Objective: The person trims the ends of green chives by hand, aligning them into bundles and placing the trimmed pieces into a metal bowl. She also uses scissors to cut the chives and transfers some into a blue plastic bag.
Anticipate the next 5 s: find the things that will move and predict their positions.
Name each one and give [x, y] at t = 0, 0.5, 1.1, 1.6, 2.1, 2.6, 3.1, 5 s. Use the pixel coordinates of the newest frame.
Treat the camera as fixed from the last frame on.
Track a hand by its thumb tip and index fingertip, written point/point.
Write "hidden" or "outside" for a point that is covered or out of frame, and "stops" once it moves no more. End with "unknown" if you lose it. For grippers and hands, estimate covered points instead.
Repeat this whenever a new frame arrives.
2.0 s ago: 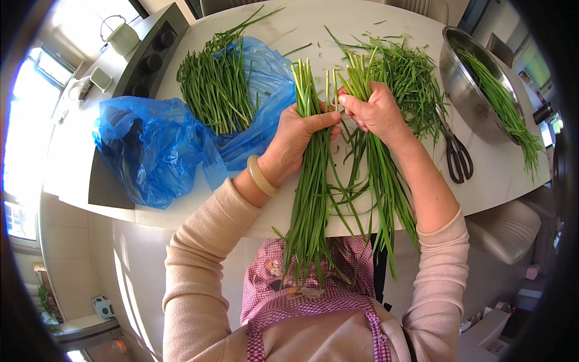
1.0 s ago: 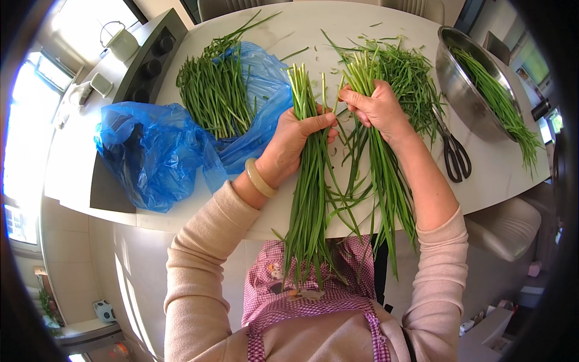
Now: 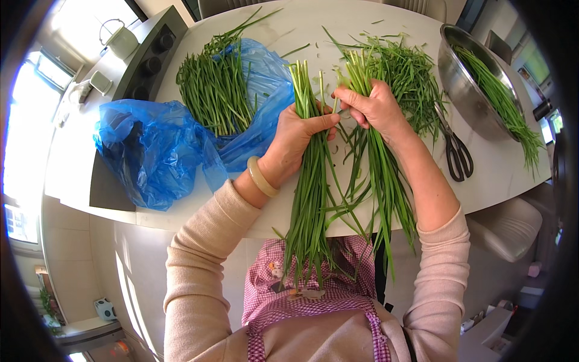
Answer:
left hand: [337, 117]/[329, 113] [339, 119]/[332, 114] [338, 119]/[329, 114] [337, 118]/[332, 115] [332, 110]/[333, 113] [328, 105]/[330, 110] [330, 107]/[334, 112] [335, 111]/[331, 111]
right hand: [339, 92]/[340, 96] [341, 91]/[340, 95] [340, 94]/[343, 95] [362, 73]/[363, 83] [339, 87]/[346, 94] [357, 74]/[360, 85] [347, 87]/[345, 88] [353, 76]/[355, 80]

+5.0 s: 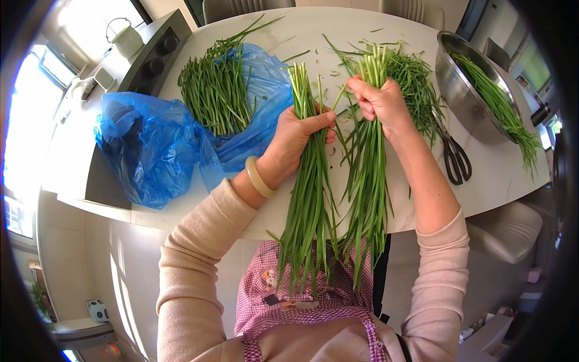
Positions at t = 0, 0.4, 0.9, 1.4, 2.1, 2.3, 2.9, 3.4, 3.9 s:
right hand: [351, 79]/[353, 84] [347, 83]/[345, 88] [364, 64]/[355, 69] [336, 102]/[344, 107] [356, 78]/[355, 82] [377, 67]/[373, 66] [340, 92]/[342, 95] [345, 90]/[345, 95] [346, 85]/[344, 90]

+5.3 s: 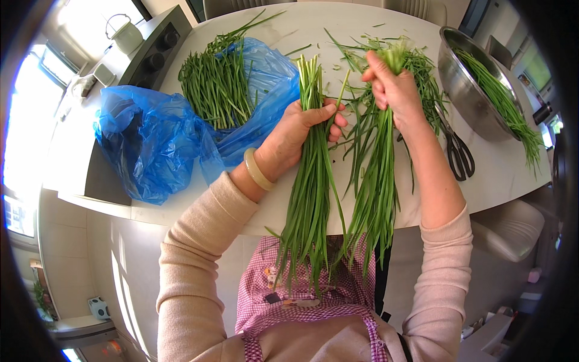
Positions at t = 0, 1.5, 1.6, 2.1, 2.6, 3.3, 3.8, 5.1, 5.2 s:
right hand: [362, 64]/[360, 76] [351, 77]/[354, 87] [349, 77]/[352, 88] [353, 87]/[358, 96] [345, 86]/[347, 88] [362, 68]/[359, 76] [357, 74]/[351, 79] [360, 70]/[355, 76] [356, 72]/[352, 78]

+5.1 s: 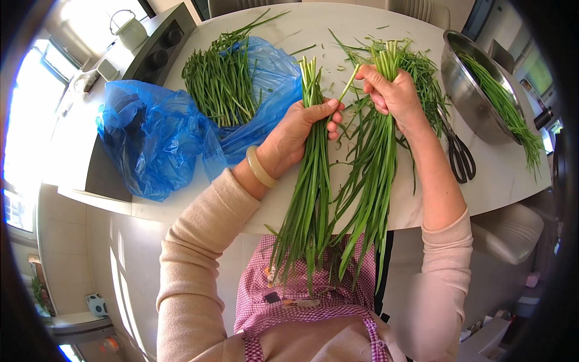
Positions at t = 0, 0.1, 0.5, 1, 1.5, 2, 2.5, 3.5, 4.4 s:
left hand: [337, 102]/[342, 108] [339, 103]/[343, 110] [339, 104]/[344, 111] [340, 105]/[346, 113] [346, 116]/[356, 120] [339, 108]/[340, 105] [333, 102]/[331, 99] [340, 106]/[340, 104] [336, 100]/[340, 101]
right hand: [365, 71]/[360, 77] [361, 73]/[356, 79] [361, 74]/[354, 78] [371, 66]/[365, 73] [356, 76]/[363, 91] [358, 77]/[364, 91] [354, 83]/[357, 92] [369, 71]/[366, 73] [365, 69]/[356, 76]

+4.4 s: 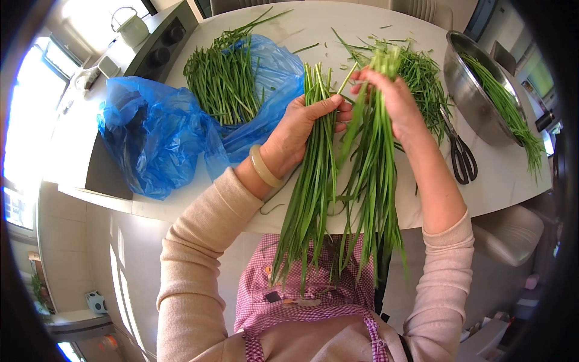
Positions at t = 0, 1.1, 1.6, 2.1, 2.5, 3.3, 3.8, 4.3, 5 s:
bunch of green chives: [377, 152] [375, 154] [380, 156] [385, 160] [396, 151] [382, 159] [382, 157] [382, 152] [379, 159]
left hand: [339, 99]/[343, 100] [341, 102]/[346, 102] [342, 104]/[345, 102] [342, 105]/[338, 101] [342, 105]/[338, 101] [341, 103]/[343, 103] [340, 101]/[343, 102] [343, 103]/[339, 102] [346, 112]/[340, 108]
right hand: [368, 69]/[360, 76] [359, 72]/[352, 79] [353, 84]/[355, 88] [351, 90]/[353, 95] [379, 72]/[380, 74] [353, 88]/[350, 91] [352, 87]/[351, 92] [365, 75]/[363, 75] [354, 88]/[351, 88]

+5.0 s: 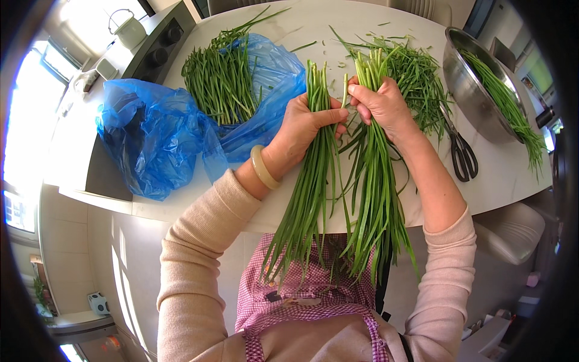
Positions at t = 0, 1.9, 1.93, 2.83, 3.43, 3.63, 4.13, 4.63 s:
left hand: [344, 110]/[338, 106] [347, 112]/[347, 106] [348, 112]/[347, 106] [344, 110]/[343, 107] [339, 102]/[343, 103] [338, 100]/[340, 102] [340, 99]/[344, 102] [353, 115]/[355, 117]
right hand: [351, 86]/[348, 86] [342, 93]/[345, 97] [342, 94]/[345, 97] [348, 88]/[349, 94] [349, 85]/[353, 95] [361, 75]/[361, 85] [378, 62]/[369, 72] [349, 87]/[347, 92]

